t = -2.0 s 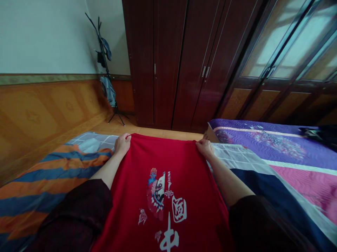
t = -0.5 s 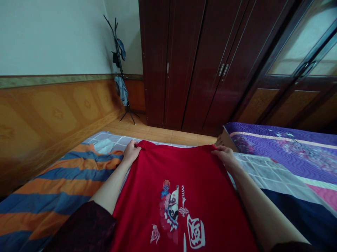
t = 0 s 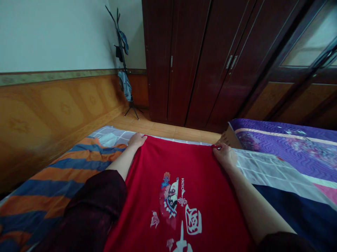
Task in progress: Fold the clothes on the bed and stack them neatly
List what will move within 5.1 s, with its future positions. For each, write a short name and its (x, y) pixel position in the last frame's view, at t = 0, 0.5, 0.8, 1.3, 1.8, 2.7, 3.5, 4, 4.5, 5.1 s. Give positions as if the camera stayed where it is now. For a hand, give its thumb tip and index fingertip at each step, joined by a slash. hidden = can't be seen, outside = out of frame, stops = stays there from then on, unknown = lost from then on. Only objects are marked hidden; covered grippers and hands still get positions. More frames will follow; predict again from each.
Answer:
red T-shirt with printed graphic: (177, 209) (172, 212) (169, 213) (157, 225) (158, 231) (159, 248) outside (163, 232) (161, 217) (162, 219)
left hand: (147, 137)/(144, 140) (125, 190)/(129, 175) (102, 206)/(110, 194) (92, 221)/(86, 229) (94, 221)/(89, 228) outside unknown
right hand: (214, 148)/(215, 148) (213, 147)/(215, 147) (213, 149)/(215, 148) (130, 174)/(135, 163) (126, 174)/(132, 160) unknown

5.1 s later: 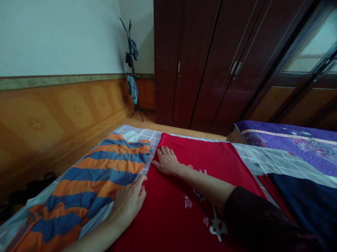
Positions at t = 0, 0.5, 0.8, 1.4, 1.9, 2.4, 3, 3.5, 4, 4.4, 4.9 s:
red T-shirt with printed graphic: (194, 202) (194, 204) (194, 205) (193, 205) (196, 207) (200, 223) (198, 220) (197, 219) (198, 221) (204, 235) (199, 221)
left hand: (141, 186)/(145, 181) (140, 188)/(148, 176) (141, 187)/(148, 177) (140, 186)/(146, 176) (140, 186)/(146, 177) (164, 234)/(173, 207) outside/(169, 212) unknown
right hand: (152, 158)/(158, 148) (161, 144)/(168, 136) (186, 149)/(190, 141) (222, 158)/(227, 149) (228, 188)/(232, 173) outside/(212, 210) outside outside outside outside outside

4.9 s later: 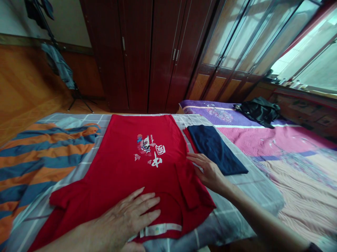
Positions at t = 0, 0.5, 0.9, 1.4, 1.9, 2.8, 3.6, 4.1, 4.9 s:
left hand: outside/(162, 215) outside/(162, 215) outside/(162, 216) outside/(162, 216) outside/(162, 217) (137, 210)/(147, 187) (76, 178)/(68, 182) (114, 162)/(117, 156) (101, 245)/(93, 244)
right hand: (195, 167)/(184, 158) (198, 158)/(192, 152) (192, 186)/(191, 190) (187, 177)/(183, 168) (177, 181)/(177, 162) (166, 194)/(164, 168) outside/(93, 246) (114, 233)/(116, 231) (132, 186)/(131, 186)

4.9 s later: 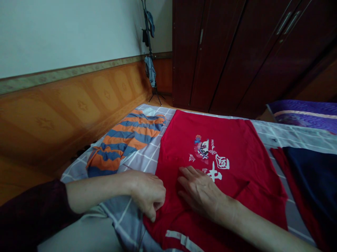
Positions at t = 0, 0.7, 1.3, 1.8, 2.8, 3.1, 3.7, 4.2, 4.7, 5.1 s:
red T-shirt with printed graphic: (204, 168) (204, 168) (203, 168) (203, 168) (202, 168) (201, 172) (204, 175) stops
left hand: (151, 219)/(148, 214) (162, 155)/(162, 157) (159, 155)/(160, 157) (163, 155)/(161, 156) (174, 179)/(180, 158) (171, 240)/(165, 232) (152, 245)/(157, 248) (154, 244)/outside (153, 240)/(159, 251) (153, 239)/(159, 248)

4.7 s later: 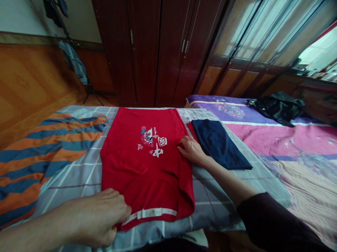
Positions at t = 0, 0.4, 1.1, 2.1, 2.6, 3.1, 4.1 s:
right hand: (180, 146)/(180, 146) (182, 185)/(180, 178) (183, 181)/(183, 180) (173, 163)/(175, 146) (166, 121)/(172, 118) (168, 118)/(173, 114) (203, 192)/(185, 186)

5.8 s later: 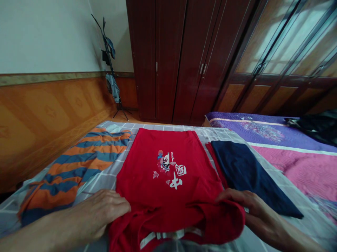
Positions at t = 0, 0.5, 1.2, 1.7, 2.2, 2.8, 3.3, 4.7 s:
red T-shirt with printed graphic: (168, 182) (170, 169) (168, 154) (169, 155) (170, 154) (167, 153) stops
left hand: (115, 217)/(124, 223) (140, 177)/(136, 181) (149, 142)/(145, 144) (145, 144)/(141, 147) (140, 150)/(135, 151) (152, 163)/(151, 150) (159, 140)/(153, 133) (170, 156)/(171, 145)
right hand: (232, 212)/(218, 203) (210, 172)/(206, 176) (192, 142)/(194, 145) (194, 143)/(194, 142) (196, 142)/(196, 138) (191, 176)/(191, 157) (175, 175)/(176, 155) (180, 142)/(185, 135)

